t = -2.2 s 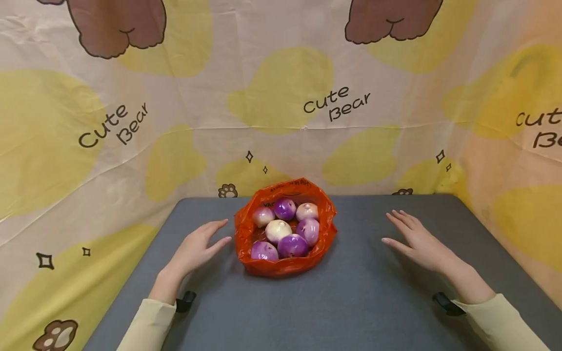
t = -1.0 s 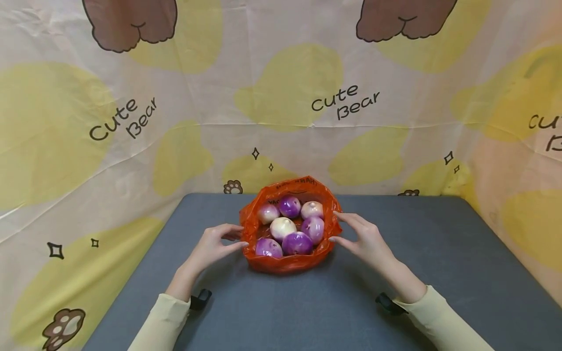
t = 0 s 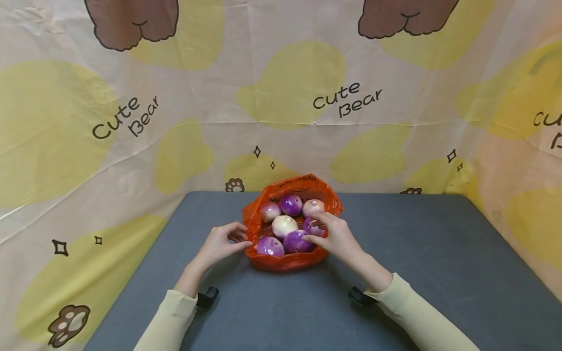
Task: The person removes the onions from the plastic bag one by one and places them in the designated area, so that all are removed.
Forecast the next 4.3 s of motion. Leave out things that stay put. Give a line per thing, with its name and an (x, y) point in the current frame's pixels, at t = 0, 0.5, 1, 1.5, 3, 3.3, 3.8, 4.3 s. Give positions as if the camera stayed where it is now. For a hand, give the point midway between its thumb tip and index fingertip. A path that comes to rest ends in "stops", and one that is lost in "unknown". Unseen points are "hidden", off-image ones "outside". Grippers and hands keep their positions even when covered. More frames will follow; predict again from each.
dark purple onion: (299, 242) (299, 242) (299, 242) (298, 242) (301, 238) (302, 235) (309, 229) (324, 228)
right hand: (302, 229) (298, 231) (297, 237) (296, 240) (297, 236) (299, 232) (307, 226) (323, 224)

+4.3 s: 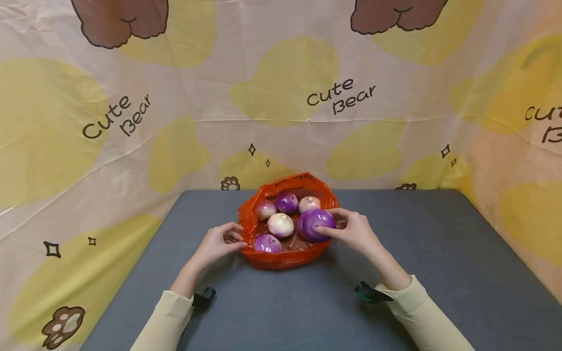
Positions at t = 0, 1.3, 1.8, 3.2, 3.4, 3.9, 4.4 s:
dark purple onion: (319, 225) (365, 222) (370, 225) stops
right hand: (317, 222) (367, 217) (372, 221) (373, 217) (373, 217) (375, 217) (384, 214)

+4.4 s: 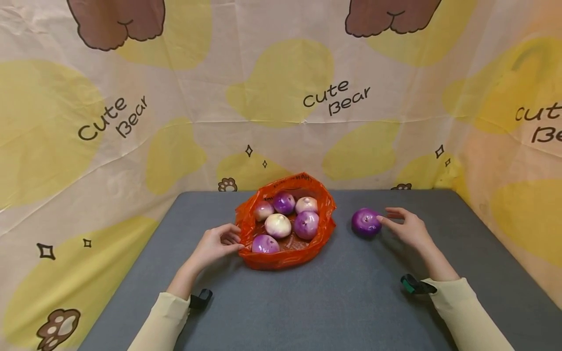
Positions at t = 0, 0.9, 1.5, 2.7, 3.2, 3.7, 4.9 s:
right hand: (380, 213) (371, 203) (343, 198) (295, 194) (301, 202) (305, 209) (306, 221)

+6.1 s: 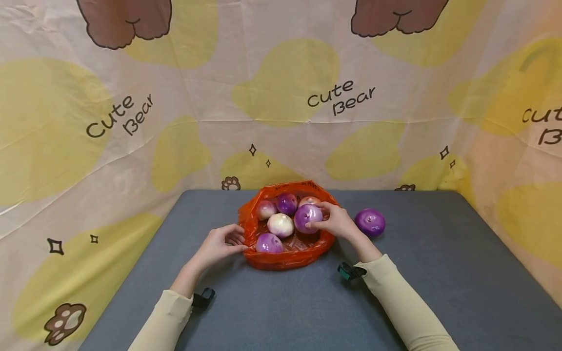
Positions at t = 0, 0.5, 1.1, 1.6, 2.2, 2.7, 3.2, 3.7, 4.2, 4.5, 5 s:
light purple onion: (308, 218) (311, 215) (318, 212) (335, 209) (359, 207) (376, 207) (394, 209) (409, 215) (409, 222) (407, 225) (403, 225)
right hand: (308, 216) (310, 211) (318, 208) (335, 206) (359, 204) (379, 203) (398, 206) (413, 213) (413, 221) (411, 224) (406, 223)

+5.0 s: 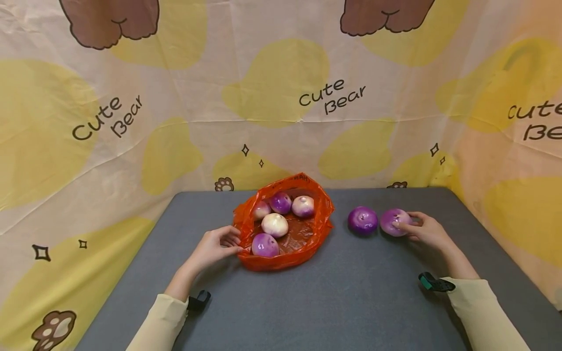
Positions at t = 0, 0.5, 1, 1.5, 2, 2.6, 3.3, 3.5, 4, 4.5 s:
right hand: (399, 220) (396, 220) (394, 220) (394, 221) (395, 220) (391, 216) (401, 209) (404, 203) (387, 191) (355, 188)

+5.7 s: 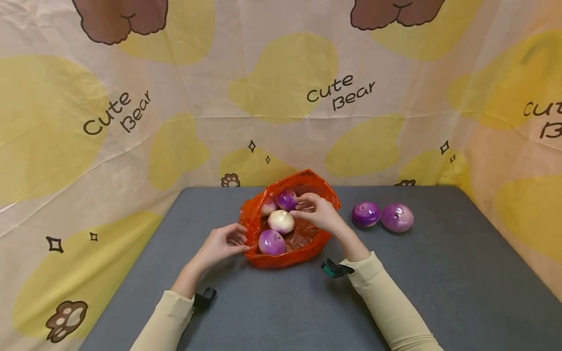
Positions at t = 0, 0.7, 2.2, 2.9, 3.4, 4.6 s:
light purple onion: (272, 243) (272, 243) (271, 245) (271, 244) (277, 239) (309, 217)
right hand: (290, 208) (277, 230) (269, 245) (267, 245) (273, 238) (306, 216)

